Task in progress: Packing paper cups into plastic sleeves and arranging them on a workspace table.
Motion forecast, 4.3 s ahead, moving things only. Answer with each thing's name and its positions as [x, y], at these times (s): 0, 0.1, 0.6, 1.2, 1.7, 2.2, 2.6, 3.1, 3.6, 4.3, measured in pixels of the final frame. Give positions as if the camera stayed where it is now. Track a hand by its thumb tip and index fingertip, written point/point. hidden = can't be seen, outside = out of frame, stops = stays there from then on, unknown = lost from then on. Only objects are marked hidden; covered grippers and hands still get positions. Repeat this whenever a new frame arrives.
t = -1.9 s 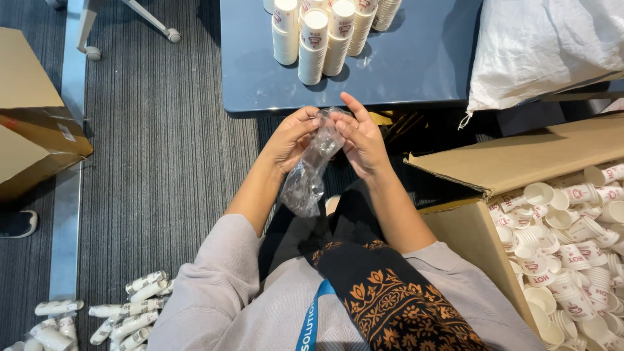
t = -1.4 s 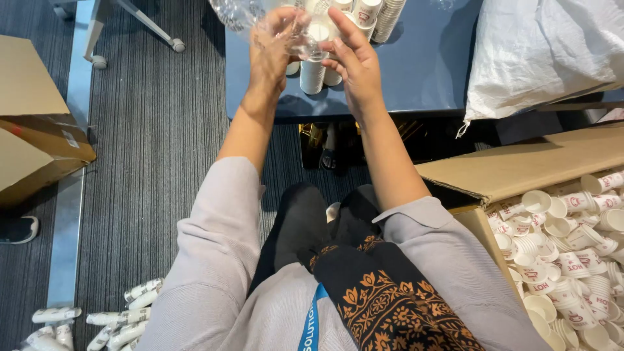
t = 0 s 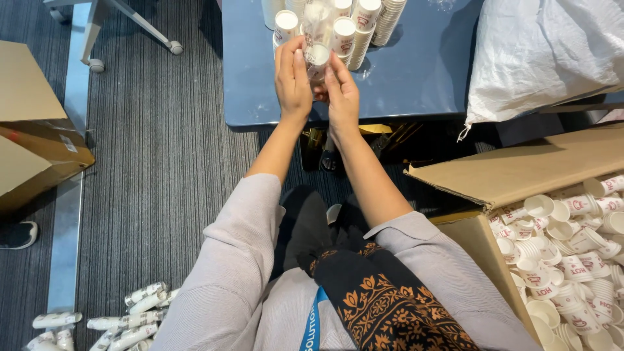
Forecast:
stack of white paper cups: [317, 68] [317, 68] [318, 68] [321, 87] [326, 93] [329, 91] [330, 93] [329, 93] [332, 109] [291, 133]
clear plastic sleeve: [317, 41] [316, 41] [319, 47] [353, 50] [359, 54] [330, 66] [347, 70] [335, 74] [337, 104] [286, 128]
left hand: [298, 54]/[302, 41] [303, 62]/[305, 43] [325, 80]/[306, 48] [333, 94]/[317, 66] [332, 108]/[322, 71] [343, 100]/[329, 78] [343, 110]/[321, 77] [324, 136]/[299, 90] [338, 127]/[318, 100] [295, 151]/[313, 140]
right hand: [331, 69]/[329, 51] [328, 70]/[329, 52] [328, 77]/[333, 61] [330, 105]/[342, 89] [351, 86]/[349, 79] [348, 89]/[344, 76] [339, 102]/[336, 93] [309, 117]/[329, 95] [329, 131]/[336, 114] [324, 165]/[328, 161]

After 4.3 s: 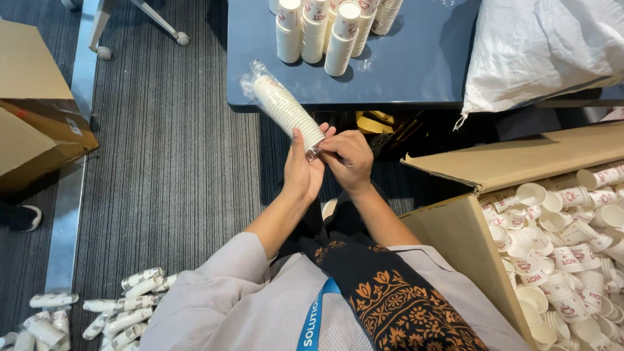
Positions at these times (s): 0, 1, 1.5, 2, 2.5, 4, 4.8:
stack of white paper cups: [290, 113] [300, 132] [306, 154] [341, 134] [373, 199] [403, 124] [395, 121]
clear plastic sleeve: [285, 108] [294, 131] [300, 154] [341, 127] [377, 204] [407, 122] [396, 120]
left hand: [293, 131]/[311, 123] [346, 143]/[340, 124] [353, 153]/[342, 130] [349, 160]/[343, 135] [345, 186]/[348, 172] [357, 142]/[343, 134] [351, 139]/[359, 131]
right hand: [321, 145]/[325, 140] [345, 135]/[350, 127] [355, 134]/[344, 125] [359, 135]/[348, 129] [360, 145]/[354, 143] [382, 131]/[379, 119] [348, 141]/[376, 116]

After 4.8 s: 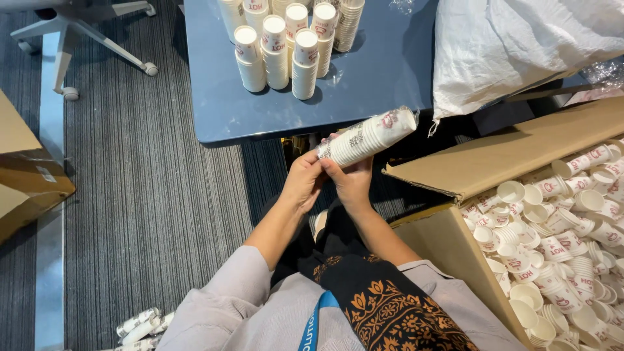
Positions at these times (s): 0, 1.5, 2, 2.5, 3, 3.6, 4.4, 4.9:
stack of white paper cups: [368, 137] [349, 34] stops
clear plastic sleeve: [369, 137] [350, 32] stops
clear plastic sleeve: hidden outside [407, 13] [422, 52] [306, 139] [327, 161] [299, 77] [303, 30]
left hand: [329, 157]/[336, 147] [274, 127]/[269, 121] [278, 120]/[272, 114] [281, 148]/[275, 121] [294, 170]/[301, 151] [285, 181]/[299, 172] [287, 104]/[294, 104] [283, 33]/[288, 30]
right hand: [324, 161]/[349, 133] [383, 22]/outside [402, 44]/[409, 42] [419, 75]/[422, 80] [318, 189]/[324, 187] [317, 185]/[306, 171] [326, 129]/[303, 103] [321, 34]/[314, 31]

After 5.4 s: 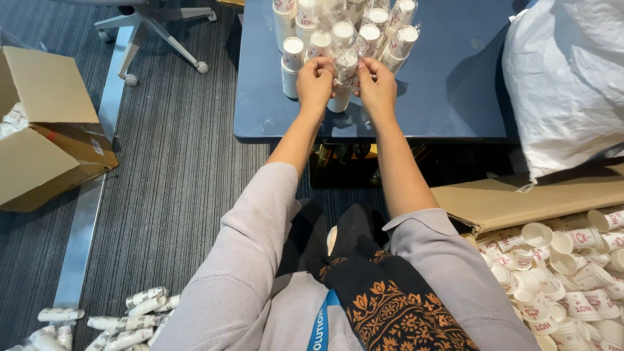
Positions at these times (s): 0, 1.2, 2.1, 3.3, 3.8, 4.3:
stack of white paper cups: [342, 83] [352, 93] [350, 98] [306, 141] [315, 138] [324, 141]
clear plastic sleeve: [345, 54] [356, 79] [353, 93] [303, 135] [313, 131] [326, 135]
left hand: [330, 63]/[333, 63] [330, 110]/[327, 106] [352, 127]/[342, 97] [338, 175]/[329, 153] [345, 181]/[339, 157] [325, 174]/[335, 168]
right hand: [361, 64]/[359, 59] [357, 116]/[360, 100] [335, 127]/[361, 107] [349, 162]/[346, 149] [355, 164]/[358, 158] [332, 189]/[332, 183]

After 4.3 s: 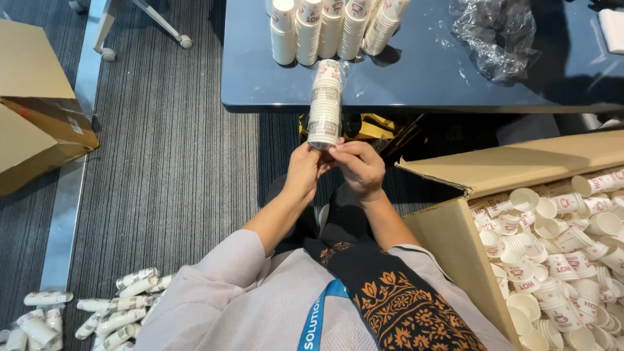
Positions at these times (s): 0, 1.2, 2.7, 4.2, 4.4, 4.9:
stack of white paper cups: [326, 104] [343, 128] [333, 110] [308, 146] [318, 146] [252, 48]
clear plastic sleeve: [327, 101] [344, 126] [333, 108] [306, 146] [318, 145] [251, 46]
left hand: [325, 144]/[334, 138] [321, 158]/[332, 165] [325, 187]/[319, 169] [329, 157]/[316, 130] [330, 162]/[320, 139] [265, 78]/[244, 58]
right hand: [333, 156]/[334, 149] [320, 179]/[322, 174] [341, 157]/[336, 151] [329, 155]/[330, 138] [329, 164]/[338, 139] [329, 162]/[338, 133]

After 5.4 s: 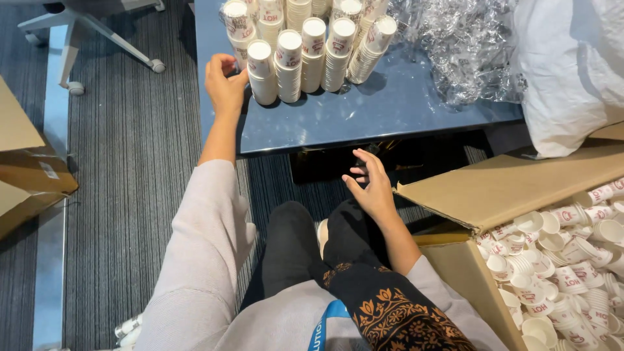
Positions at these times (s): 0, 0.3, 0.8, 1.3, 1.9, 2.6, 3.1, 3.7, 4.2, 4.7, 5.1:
stack of white paper cups: [241, 34] [265, 38] stops
clear plastic sleeve: [240, 32] [265, 37] stops
clear plastic sleeve: hidden hidden [453, 78] [409, 96] [314, 186] [309, 178] [300, 173] [346, 165] [318, 160] [322, 64] [273, 81]
left hand: [249, 69]/[230, 58] [251, 64]/[249, 59] [249, 170]/[247, 165] [325, 181]/[323, 166] [267, 162]/[263, 159] [273, 190]/[259, 162] [249, 165]/[247, 160] [268, 147]/[274, 142] [267, 104]/[275, 105] [263, 46]/[270, 43] [271, 59]/[276, 58]
right hand: [345, 177]/[355, 151] [373, 143]/[386, 120] [445, 105]/[459, 98] [406, 128]/[415, 129] [358, 198]/[359, 194] [361, 183]/[358, 162] [359, 188]/[356, 161] [357, 160]/[338, 147] [315, 135]/[304, 129] [294, 90]/[293, 90] [293, 96]/[291, 101]

